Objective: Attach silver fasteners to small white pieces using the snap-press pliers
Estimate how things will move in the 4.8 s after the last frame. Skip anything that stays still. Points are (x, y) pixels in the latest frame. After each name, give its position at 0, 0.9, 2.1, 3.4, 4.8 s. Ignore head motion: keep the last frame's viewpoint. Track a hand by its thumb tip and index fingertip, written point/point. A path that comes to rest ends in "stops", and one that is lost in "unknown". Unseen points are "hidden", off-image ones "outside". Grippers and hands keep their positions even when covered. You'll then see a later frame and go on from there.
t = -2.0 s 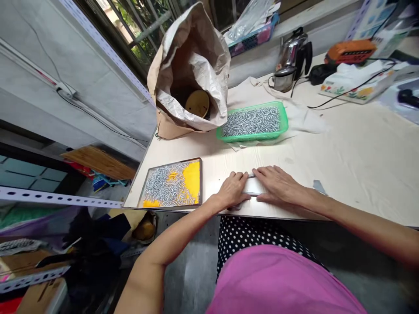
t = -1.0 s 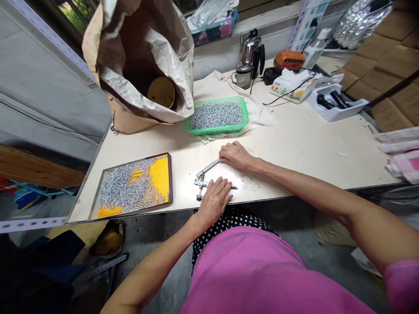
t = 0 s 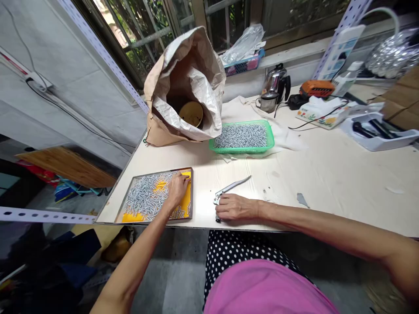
silver snap-press pliers: (224, 192) (235, 182) (225, 192) (240, 181) (235, 197)
left hand: (186, 178)/(188, 179) (229, 222)/(234, 222) (230, 221)/(234, 221) (204, 219)/(210, 221) (235, 207)/(225, 213)

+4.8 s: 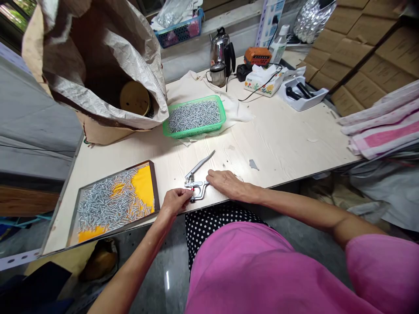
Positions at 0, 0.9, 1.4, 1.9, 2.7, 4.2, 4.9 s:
silver snap-press pliers: (198, 181) (200, 180) (199, 183) (198, 185) (209, 179) (188, 177) (188, 187)
left hand: (197, 190)/(190, 198) (197, 191)/(192, 195) (201, 198)/(194, 199) (201, 200)/(194, 203) (208, 186)/(208, 175) (228, 204)/(225, 191) (140, 205)/(146, 204)
right hand: (213, 181)/(211, 184) (214, 181)/(210, 185) (211, 186)/(208, 183) (213, 187)/(205, 169) (213, 185)/(213, 175) (181, 200)/(180, 205) (195, 155)/(188, 149)

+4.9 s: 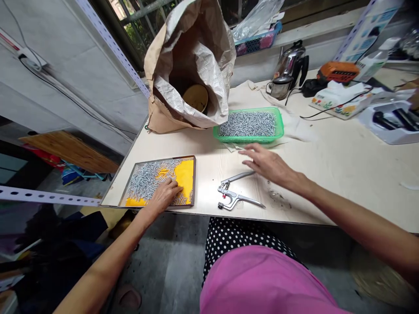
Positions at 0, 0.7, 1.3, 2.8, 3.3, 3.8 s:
silver snap-press pliers: (233, 192) (233, 192) (233, 192) (236, 189) (234, 190) (247, 190)
left hand: (178, 191)/(182, 192) (188, 184)/(184, 185) (191, 192)/(187, 190) (232, 203)/(223, 203) (233, 202)/(223, 205) (247, 197)/(250, 181)
right hand: (245, 161)/(238, 154) (183, 180)/(186, 180) (202, 179)/(197, 171) (245, 202)/(242, 179) (246, 198)/(248, 182) (249, 200)/(250, 182)

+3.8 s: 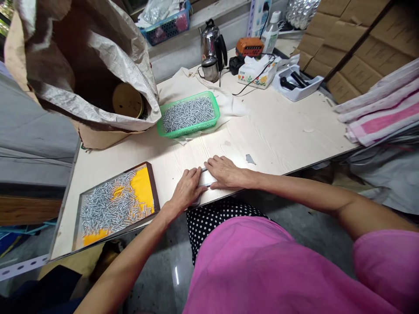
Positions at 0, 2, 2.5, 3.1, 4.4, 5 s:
silver snap-press pliers: (204, 179) (194, 185) (194, 185) (194, 185) (192, 183) (191, 183)
left hand: (206, 185)/(205, 170) (151, 219)/(156, 213) (148, 192)/(151, 190) (147, 194)/(150, 193) (191, 193)/(182, 201) (193, 195)/(186, 200)
right hand: (209, 186)/(206, 170) (184, 114)/(183, 111) (196, 176)/(196, 175) (204, 186)/(204, 184) (207, 181)/(207, 183) (206, 187)/(194, 164)

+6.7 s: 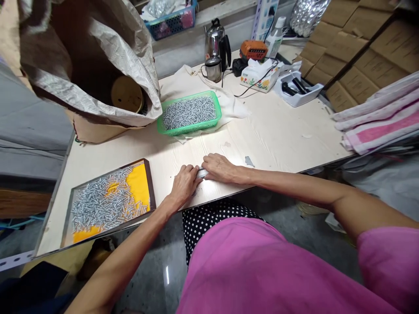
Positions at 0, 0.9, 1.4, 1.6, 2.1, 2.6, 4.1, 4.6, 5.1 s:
silver snap-press pliers: (201, 174) (192, 167) (189, 178) stops
left hand: (200, 177)/(200, 171) (218, 209)/(220, 199) (133, 205)/(139, 208) (137, 202)/(140, 206) (171, 189)/(169, 187) (174, 190)/(171, 189) unknown
right hand: (205, 176)/(206, 169) (182, 194)/(184, 194) (171, 144)/(170, 147) (201, 114)/(197, 106) (235, 165)/(231, 158) (240, 166)/(235, 160) (223, 189)/(220, 185) unknown

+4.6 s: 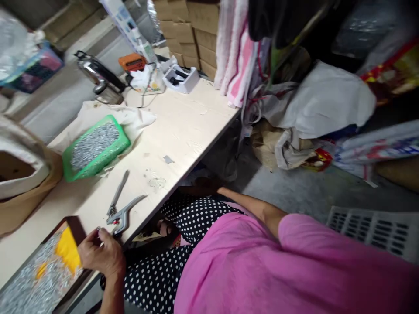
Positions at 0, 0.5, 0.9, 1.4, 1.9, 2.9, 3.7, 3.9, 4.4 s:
left hand: (109, 228)/(109, 228) (91, 245)/(96, 242) (106, 232)/(110, 239) (110, 232)/(114, 237) (119, 227)/(118, 237) (125, 230)/(120, 236) (126, 231)/(122, 237) (125, 229)/(122, 237) (121, 232)/(122, 239)

